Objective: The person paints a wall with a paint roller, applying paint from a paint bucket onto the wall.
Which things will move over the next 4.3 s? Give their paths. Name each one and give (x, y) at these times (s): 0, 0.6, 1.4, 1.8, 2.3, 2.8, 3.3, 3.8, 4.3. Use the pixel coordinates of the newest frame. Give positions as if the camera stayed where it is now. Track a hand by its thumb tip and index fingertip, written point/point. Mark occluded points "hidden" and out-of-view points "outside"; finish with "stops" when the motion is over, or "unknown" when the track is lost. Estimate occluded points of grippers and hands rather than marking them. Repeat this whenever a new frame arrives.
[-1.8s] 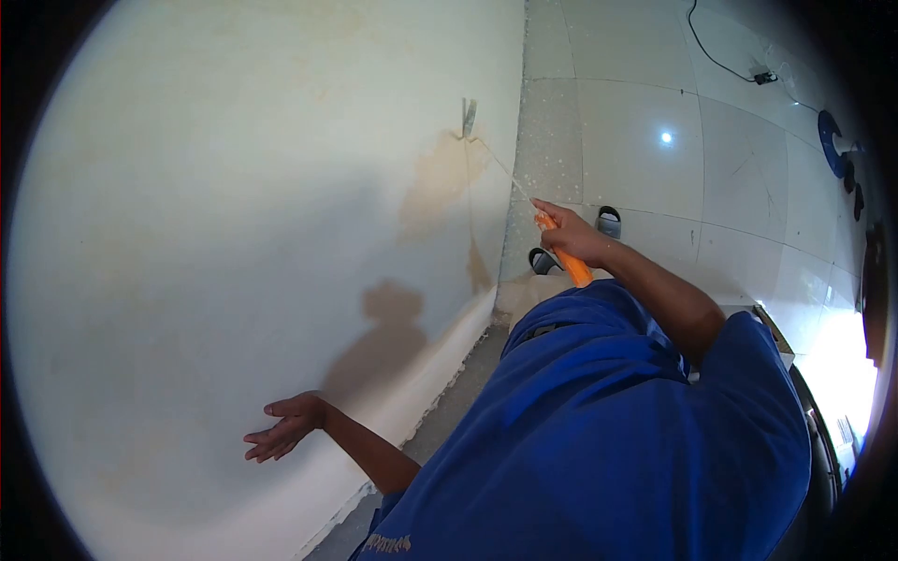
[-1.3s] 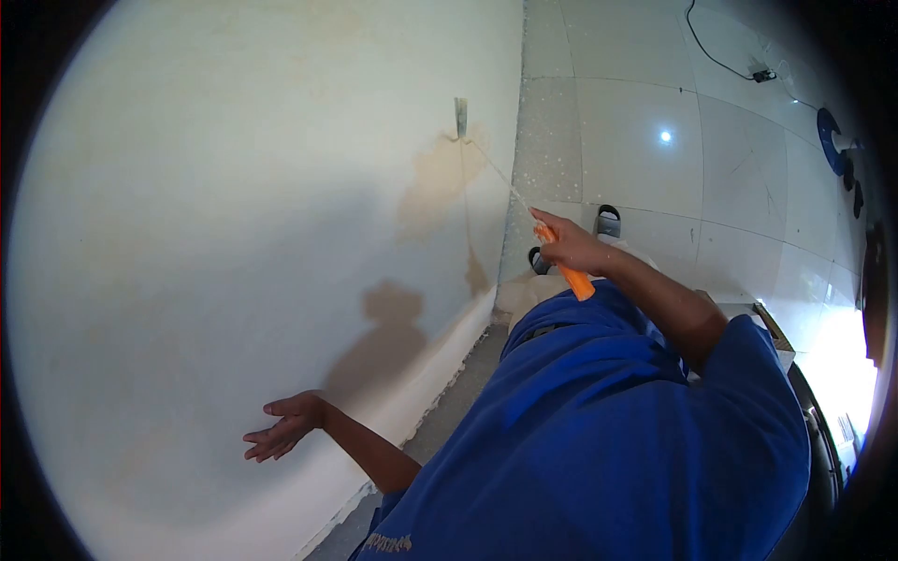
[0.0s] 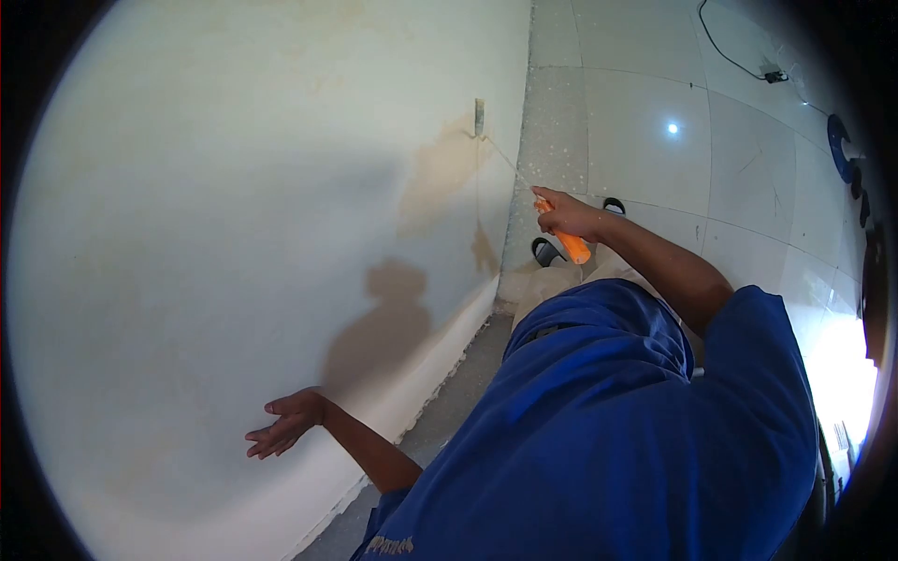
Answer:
paint roller with orange handle: (521, 175) (515, 196) (517, 177) (519, 174) (519, 179) (517, 179) (515, 178) (514, 193) (513, 191)
right hand: (537, 226)/(527, 193) (529, 251)/(522, 219) (528, 220)/(521, 193) (528, 218)/(524, 191) (532, 224)/(527, 195) (533, 232)/(527, 198) (532, 233)/(525, 199) (532, 245)/(526, 211) (525, 237)/(522, 207)

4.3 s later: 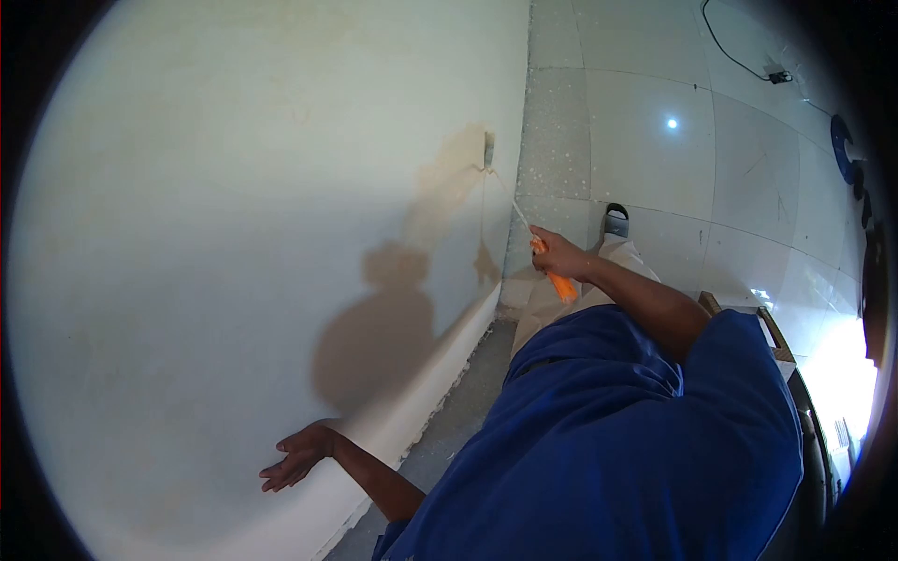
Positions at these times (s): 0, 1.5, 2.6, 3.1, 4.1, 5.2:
paint roller with orange handle: (519, 212) (482, 292) (480, 299) (491, 344) (487, 298) (497, 228)
left hand: (272, 449)/(257, 475) (290, 465)/(265, 472) (300, 450)/(291, 444) (297, 448)/(288, 440) (296, 429)/(268, 447) (291, 426)/(270, 430)
right hand: (533, 262)/(529, 228) (498, 348)/(497, 298) (498, 352)/(496, 305) (527, 411)/(518, 353) (505, 360)/(512, 324) (504, 273)/(506, 236)

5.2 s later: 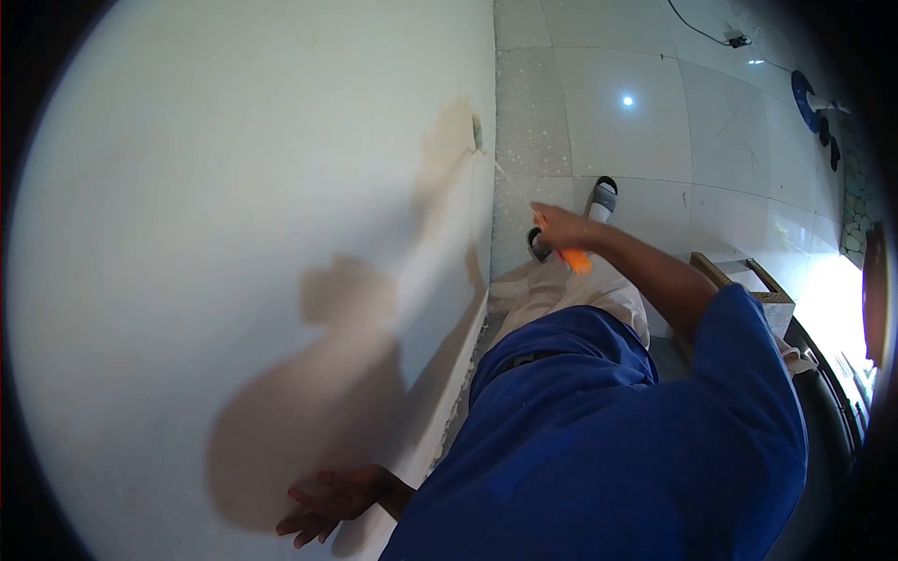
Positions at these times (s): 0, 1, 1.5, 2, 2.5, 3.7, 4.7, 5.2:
paint roller with orange handle: (521, 194) (521, 213) (508, 162) (523, 180) (534, 199) (539, 424) (588, 375) (642, 262)
left hand: (309, 479)/(278, 489) (309, 477)/(277, 503) (316, 469)/(271, 511) (298, 466)/(271, 513) (315, 478)/(275, 491) (333, 492)/(321, 467) (577, 372)/(579, 384) (556, 361)/(563, 357)
right hand: (538, 242)/(529, 203) (548, 269)/(537, 227) (513, 200)/(510, 178) (536, 223)/(527, 198) (559, 255)/(546, 215) (606, 509)/(594, 453) (721, 453)/(705, 400) (696, 284)/(691, 272)

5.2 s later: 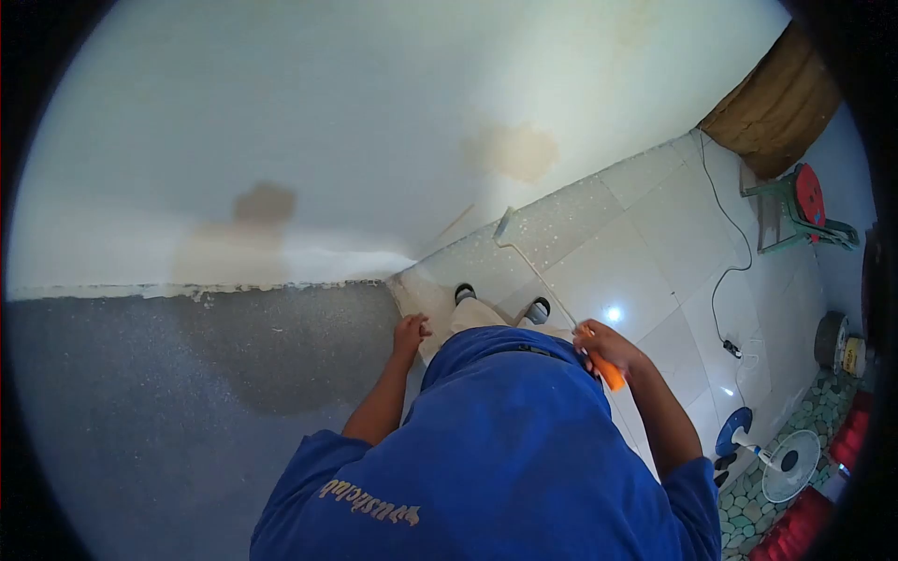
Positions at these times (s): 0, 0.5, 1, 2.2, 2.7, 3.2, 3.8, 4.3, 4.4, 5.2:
paint roller with orange handle: (553, 292) (496, 255) (493, 257) (563, 250) (622, 317) (622, 400) (598, 438) (684, 477) (695, 482) (684, 553)
left hand: (421, 316)/(426, 321) (417, 366)/(421, 369) (397, 373)/(400, 376) (437, 339)/(434, 336) (482, 264)/(477, 265) (574, 186)/(564, 194) (624, 248)/(622, 246) (722, 391)/(712, 383) (722, 425)/(711, 416) (709, 523)/(696, 527)
right hand: (573, 339)/(573, 336) (499, 295)/(505, 291) (489, 287)/(495, 284) (562, 291)/(563, 286) (610, 316)/(608, 320) (599, 384)/(597, 388) (597, 416)/(593, 414) (681, 469)/(678, 465) (692, 475)/(690, 471) (699, 526)/(690, 532)

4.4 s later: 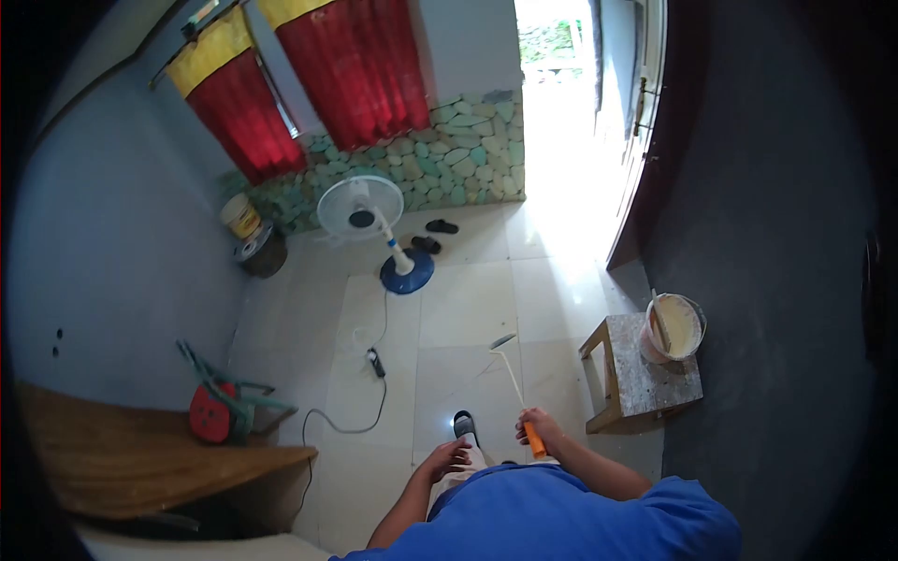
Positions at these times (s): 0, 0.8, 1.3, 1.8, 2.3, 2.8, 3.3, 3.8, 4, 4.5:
paint roller with orange handle: (518, 393) (553, 280) (621, 272) (666, 264) (675, 267) (674, 270) (673, 262) (672, 252) (672, 247) (675, 231)
left hand: (460, 439)/(467, 450) (519, 324)/(533, 319) (592, 285)/(597, 289) (646, 262)/(644, 265) (670, 262)/(663, 266) (670, 265)/(664, 271) (669, 260)/(664, 262) (670, 248)/(665, 253) (669, 242)/(664, 248) (673, 223)/(668, 232)
right hand: (521, 413)/(520, 415) (527, 314)/(538, 309) (607, 324)/(604, 326) (610, 451)/(598, 459) (581, 395)/(568, 400) (592, 397)/(580, 408) (596, 400)/(586, 401) (584, 407)/(575, 408) (589, 407)/(580, 410) (606, 406)/(596, 418)

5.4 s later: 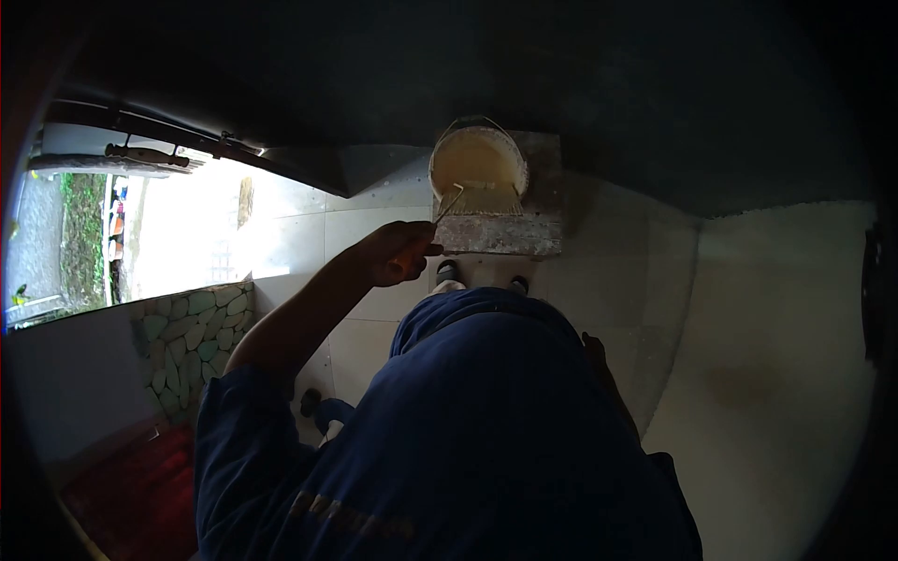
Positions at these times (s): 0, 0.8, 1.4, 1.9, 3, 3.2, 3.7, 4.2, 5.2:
paint roller with orange handle: (436, 220) (413, 266) (418, 265) (428, 238) (654, 276) (693, 304) (756, 284) (828, 255) (791, 240)
left hand: (429, 227)/(429, 234) (386, 284)/(400, 293) (396, 283)/(408, 289) (415, 247)/(419, 258) (594, 290)/(604, 282) (654, 312)/(660, 305) (731, 298)/(733, 288) (800, 256)/(803, 247) (771, 238)/(769, 233)
right hand: (577, 333)/(579, 336) (574, 318)/(575, 321) (579, 319)/(582, 322) (576, 329)/(577, 333) (544, 410)/(550, 407) (574, 431)/(564, 432) (543, 424)/(546, 427) (676, 379)/(673, 386) (644, 387)/(645, 388)

